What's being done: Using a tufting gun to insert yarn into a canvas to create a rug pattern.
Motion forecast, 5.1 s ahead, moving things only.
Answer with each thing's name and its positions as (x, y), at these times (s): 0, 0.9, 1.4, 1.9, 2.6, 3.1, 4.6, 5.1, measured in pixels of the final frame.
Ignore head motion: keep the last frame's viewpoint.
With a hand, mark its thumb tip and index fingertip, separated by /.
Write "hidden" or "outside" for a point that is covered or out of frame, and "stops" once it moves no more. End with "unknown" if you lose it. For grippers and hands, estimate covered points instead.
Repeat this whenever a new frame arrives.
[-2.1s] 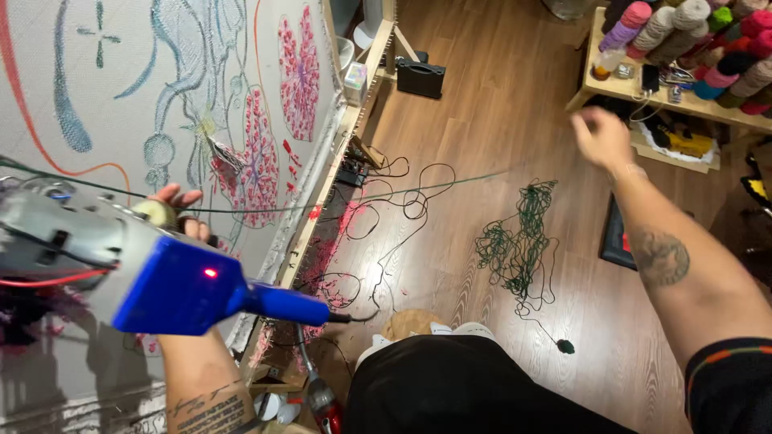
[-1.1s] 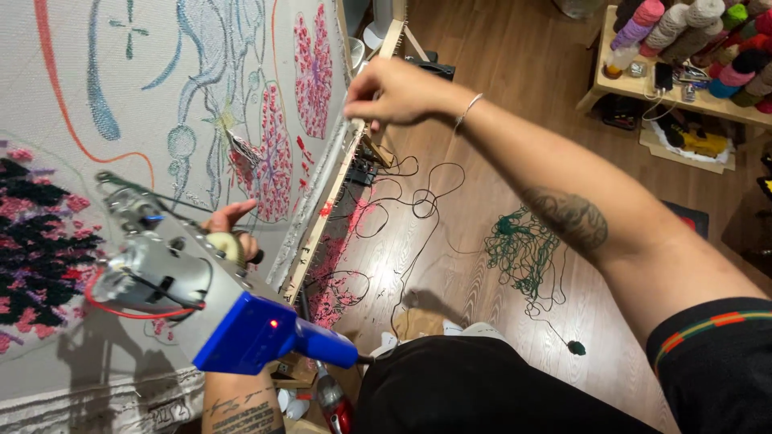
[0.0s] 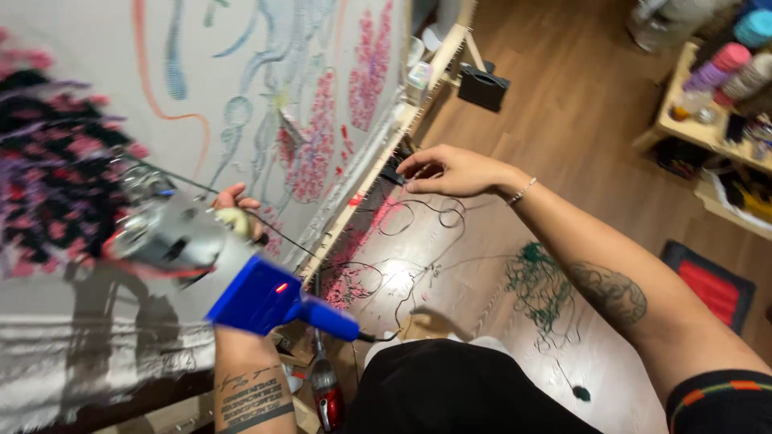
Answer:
blue and silver tufting gun: (215, 259) (298, 163) (287, 126) (269, 124) (258, 121) (213, 155) (248, 150) (285, 122)
left hand: (225, 204)/(238, 185) (230, 211)/(241, 214) (203, 171)/(204, 160) (181, 174)/(178, 164) (163, 170)/(159, 157) (142, 183)/(141, 175) (164, 186)/(161, 165) (177, 177)/(189, 178)
right hand: (411, 189)/(397, 173) (327, 200)/(323, 193) (319, 181)/(311, 169) (293, 182)/(290, 172) (284, 186)/(276, 171) (224, 223)/(215, 205) (287, 220)/(274, 198) (357, 175)/(345, 159)

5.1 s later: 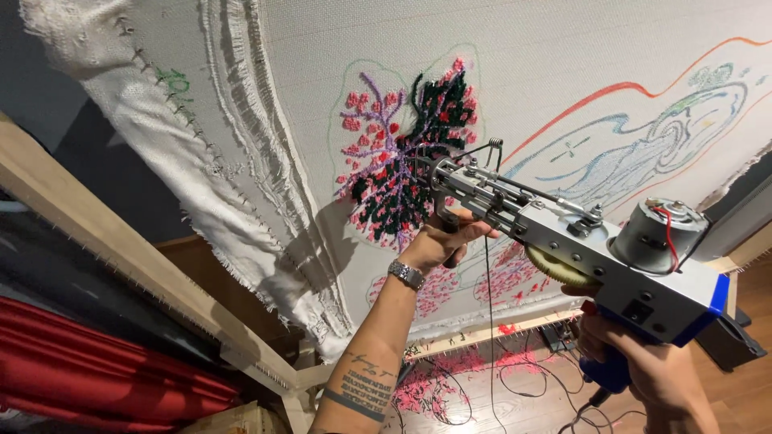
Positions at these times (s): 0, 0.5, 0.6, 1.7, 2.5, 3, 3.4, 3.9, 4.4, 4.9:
blue and silver tufting gun: (591, 256) (561, 242) (550, 236) (487, 230) (515, 237) (573, 240) (599, 243) (583, 246) (563, 249) (543, 244)
left hand: (485, 229)/(488, 233) (471, 222)/(473, 221) (471, 221)/(470, 220) (428, 207)/(424, 221) (443, 214)/(437, 216) (472, 220)/(480, 221) (415, 178)/(403, 161) (388, 145)/(385, 141) (382, 188)/(395, 203) (462, 226)/(458, 217)
right hand: (608, 332)/(602, 311) (569, 310)/(560, 291) (557, 302)/(552, 286) (486, 288)/(481, 273) (512, 301)/(508, 278) (581, 315)/(580, 298) (594, 316)/(578, 282) (584, 321)/(574, 289) (570, 321)/(560, 291) (548, 309)/(540, 284)

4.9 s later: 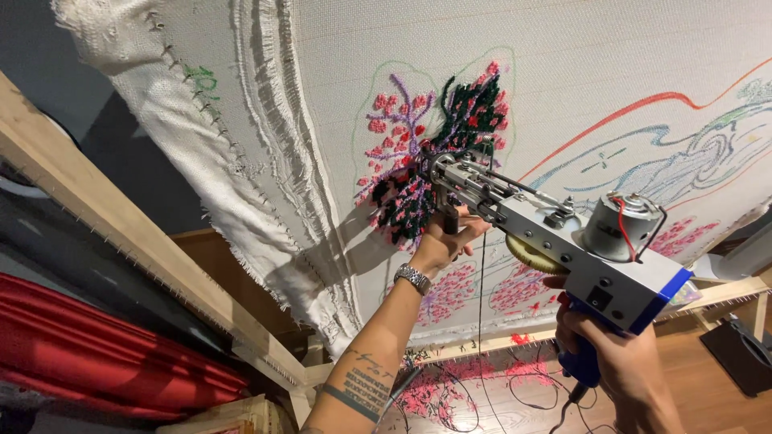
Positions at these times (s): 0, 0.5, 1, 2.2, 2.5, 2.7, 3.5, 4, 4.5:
blue and silver tufting gun: (564, 251) (525, 236) (503, 245) (564, 250) (554, 241) (547, 239) (511, 244) (524, 252) (539, 255)
left hand: (481, 226)/(476, 216) (462, 210)/(457, 214) (448, 207)/(447, 212) (483, 237)/(479, 241) (479, 234)/(474, 236) (480, 230)/(476, 232) (457, 212)/(451, 214) (456, 214)/(458, 213) (467, 211)/(471, 203)
right hand: (565, 317)/(558, 291) (525, 298)/(523, 277) (503, 313)/(500, 293) (576, 325)/(578, 305) (567, 314)/(570, 294) (555, 309)/(556, 289) (506, 316)/(503, 295) (516, 324)/(513, 304) (527, 330)/(524, 306)

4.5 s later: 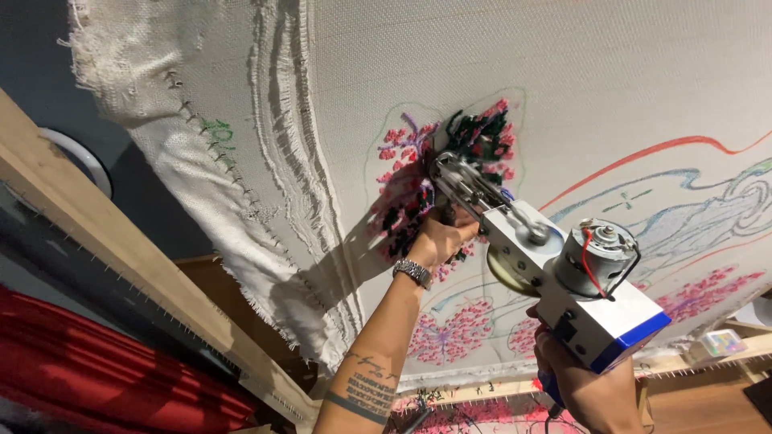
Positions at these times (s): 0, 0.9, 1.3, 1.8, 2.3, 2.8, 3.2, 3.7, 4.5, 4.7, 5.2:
blue and silver tufting gun: (552, 268) (559, 245) (617, 252) (635, 278) (645, 291) (638, 305) (638, 302) (637, 300) (634, 303) stops
left hand: (482, 225)/(486, 217) (481, 204)/(478, 202) (512, 223)/(514, 217) (527, 251)/(547, 235) (449, 190)/(447, 173) (430, 139)/(419, 122) (431, 123)/(425, 121) (406, 136)/(410, 136) (430, 125)/(423, 122) (427, 119)/(424, 118) (434, 120)/(428, 118)
right hand: (541, 341)/(538, 317) (552, 318)/(545, 296) (613, 340)/(605, 296) (643, 360)/(644, 343) (650, 383)/(643, 347) (651, 397)/(643, 369) (646, 395)/(633, 346) (646, 394)/(634, 346) (642, 394)/(630, 347) stops

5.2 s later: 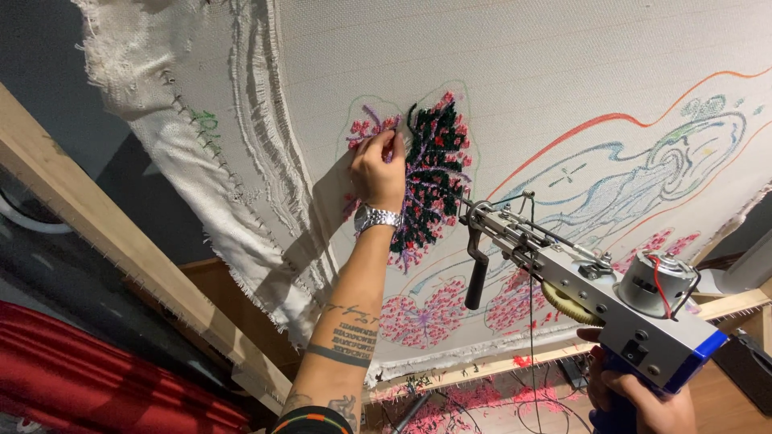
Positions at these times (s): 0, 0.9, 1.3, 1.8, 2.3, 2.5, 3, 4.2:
blue and silver tufting gun: (594, 297) (593, 296) (594, 299) (581, 279) (574, 278) (573, 278) (573, 277) (581, 271)
left hand: (396, 134)/(391, 132) (379, 149)/(379, 143) (387, 181)/(390, 169) (404, 182)/(394, 176) (389, 172)/(388, 169) (408, 176)/(399, 168) (393, 174)/(389, 172) (412, 176)/(406, 167)
right hand: (609, 381)/(595, 342) (608, 382)/(592, 338) (610, 386)/(598, 343) (597, 363)/(587, 334) (592, 357)/(582, 329) (589, 355)/(577, 323) (588, 357)/(574, 322) (596, 344)/(582, 313)

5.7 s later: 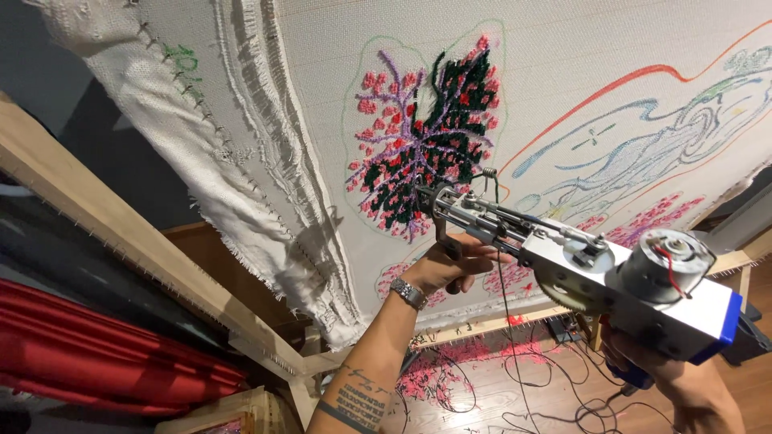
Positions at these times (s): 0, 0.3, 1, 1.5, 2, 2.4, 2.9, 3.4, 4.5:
blue and silver tufting gun: (591, 275) (596, 264) (586, 260) (573, 240) (553, 233) (568, 248) (547, 243) (470, 248) (492, 244)
left hand: (489, 264)/(499, 252) (497, 258)/(504, 260) (495, 250)/(497, 255) (480, 214)/(486, 214) (468, 207)/(466, 208) (475, 218)/(473, 219) (463, 207)/(462, 217) (422, 209)/(417, 213) (418, 203)/(408, 207)
right hand: (672, 321)/(664, 306) (623, 334)/(617, 316) (603, 330)/(605, 316) (577, 306)/(569, 284) (556, 300)/(548, 278) (572, 314)/(567, 295) (553, 308)/(545, 285) (484, 318)/(489, 301) (477, 318)/(475, 303)

